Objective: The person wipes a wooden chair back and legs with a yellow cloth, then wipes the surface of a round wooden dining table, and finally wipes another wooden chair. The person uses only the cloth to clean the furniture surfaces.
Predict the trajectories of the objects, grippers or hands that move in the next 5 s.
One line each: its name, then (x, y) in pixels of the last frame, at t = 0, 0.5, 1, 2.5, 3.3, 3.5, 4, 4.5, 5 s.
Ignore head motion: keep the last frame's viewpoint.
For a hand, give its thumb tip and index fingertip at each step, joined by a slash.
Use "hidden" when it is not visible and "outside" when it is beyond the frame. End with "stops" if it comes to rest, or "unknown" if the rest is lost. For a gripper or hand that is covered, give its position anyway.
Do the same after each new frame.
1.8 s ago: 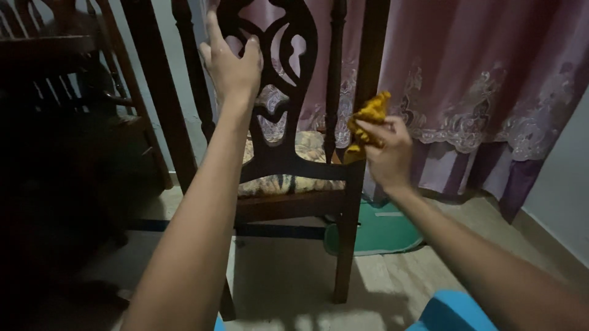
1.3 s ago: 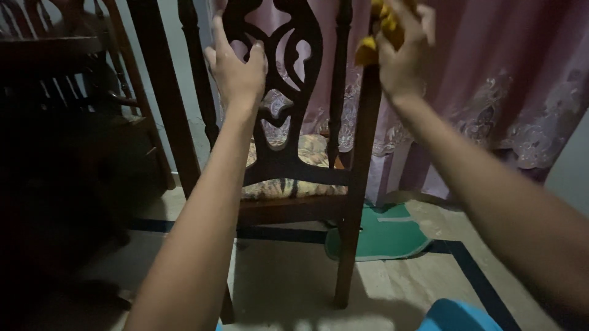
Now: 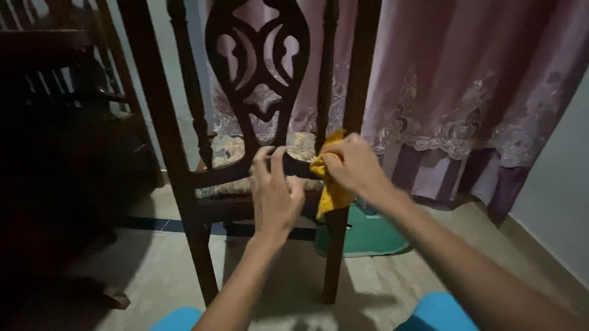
yellow cloth: (331, 175) (316, 192) (333, 205) (223, 233) (76, 172) (16, 157) (44, 194) (53, 216) (73, 228)
left hand: (296, 178)/(283, 143) (315, 169)/(317, 162) (307, 182)/(306, 170) (187, 240)/(184, 221) (17, 186)/(15, 178) outside (9, 221)/(17, 209) (31, 240)/(44, 221) (52, 249)/(67, 228)
right hand: (329, 157)/(325, 154) (334, 170)/(330, 162) (319, 160)/(313, 159) (238, 228)/(222, 222) (79, 151)/(70, 154) (63, 148)/(53, 154) (49, 200)/(69, 194) (37, 238)/(58, 215) (51, 252)/(74, 225)

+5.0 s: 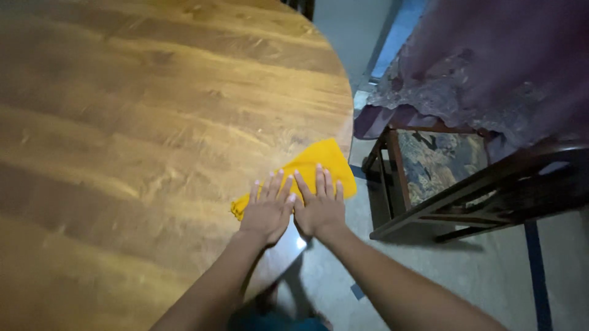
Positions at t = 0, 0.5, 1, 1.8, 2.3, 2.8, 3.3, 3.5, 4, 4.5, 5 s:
yellow cloth: (302, 179) (319, 131) (321, 77) (271, 28) (273, 37) (313, 72) (323, 114) (307, 134) (301, 107) (304, 82) (314, 140)
left hand: (292, 199)/(288, 176) (314, 147)/(313, 129) (319, 91)/(315, 76) (281, 25)/(273, 16) (283, 41)/(276, 30) (312, 89)/(306, 75) (316, 134)/(312, 116) (299, 152)/(297, 137) (287, 122)/(286, 105) (293, 92)/(290, 79) (303, 156)/(299, 137)
right hand: (294, 202)/(298, 175) (316, 149)/(323, 128) (319, 91)/(322, 74) (284, 25)/(281, 14) (286, 39)/(284, 27) (314, 88)/(312, 72) (317, 131)/(320, 112) (310, 150)/(311, 130) (301, 121)/(307, 96) (306, 89)/(310, 71) (312, 151)/(319, 129)

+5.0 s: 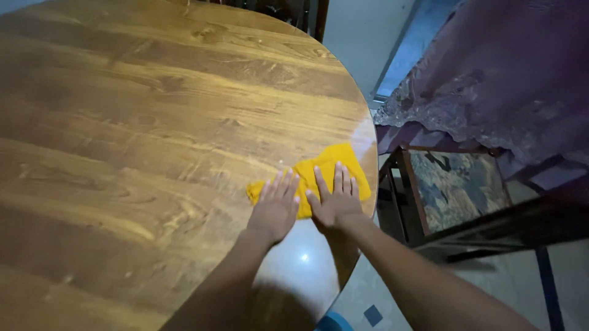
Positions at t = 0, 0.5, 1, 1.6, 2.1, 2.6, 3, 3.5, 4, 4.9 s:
yellow cloth: (311, 181) (277, 247) (281, 190) (260, 269) outside (225, 275) (237, 195) (222, 224) outside (205, 201)
left hand: (297, 200)/(294, 176) (259, 266)/(258, 234) (265, 202)/(265, 177) (238, 295)/(240, 257) outside (205, 301)/(206, 260) (224, 211)/(221, 183) (202, 242)/(205, 208) outside (187, 215)/(197, 185)
right hand: (308, 194)/(319, 167) (276, 264)/(291, 229) (281, 201)/(291, 172) (260, 286)/(279, 245) outside (221, 296)/(242, 254) (232, 207)/(248, 177) (216, 242)/(237, 209) outside (198, 218)/(217, 190)

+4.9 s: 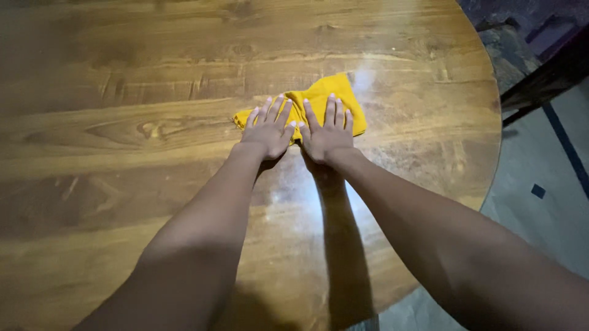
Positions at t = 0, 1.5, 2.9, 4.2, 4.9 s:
yellow cloth: (302, 111) (206, 227) (115, 242) (181, 110) outside
left hand: (293, 125)/(287, 102) (184, 250)/(188, 210) (82, 282)/(94, 233) (165, 127)/(172, 100) outside
right hand: (302, 127)/(308, 100) (207, 242)/(232, 206) (116, 261)/(144, 219) (179, 126)/(198, 101) outside/(31, 263)

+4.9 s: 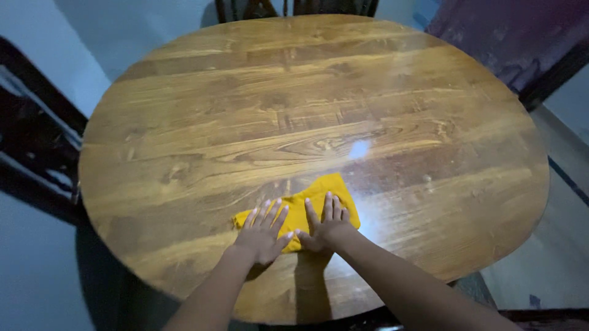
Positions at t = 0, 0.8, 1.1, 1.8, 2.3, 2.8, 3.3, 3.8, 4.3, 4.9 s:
yellow cloth: (298, 211) (241, 278) (224, 268) (117, 226) (72, 194) (61, 152) (75, 116) (100, 86) (112, 68) (130, 45)
left hand: (292, 232)/(284, 204) (247, 328)/(235, 292) (232, 303)/(211, 270) (113, 255)/(98, 234) (57, 220)/(46, 203) (42, 178)/(34, 171) (53, 131)/(62, 133) (83, 97)/(90, 104) (95, 73)/(103, 80) (112, 48)/(121, 54)
right hand: (295, 229)/(307, 196) (247, 310)/(244, 267) (237, 300)/(236, 264) (117, 251)/(115, 221) (65, 219)/(69, 192) (41, 176)/(50, 156) (49, 141)/(50, 123) (76, 103)/(76, 88) (90, 81)/(96, 68) (107, 54)/(115, 46)

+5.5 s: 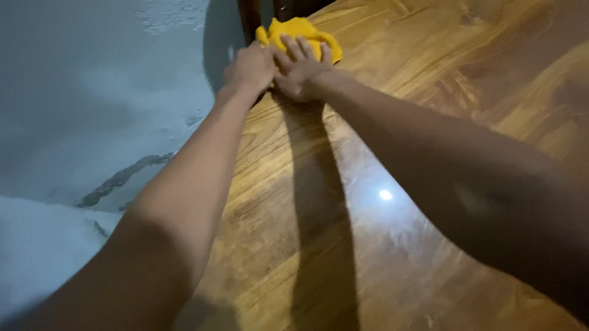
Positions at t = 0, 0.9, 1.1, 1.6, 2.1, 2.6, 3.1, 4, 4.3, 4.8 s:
yellow cloth: (297, 41) (348, 192) (351, 280) outside outside outside outside outside outside outside
left hand: (267, 49)/(265, 53) (348, 215)/(343, 179) (355, 320)/(337, 269) outside outside outside outside outside outside outside
right hand: (270, 72)/(272, 44) (336, 219)/(348, 184) (346, 321)/(356, 262) outside outside outside outside outside outside outside

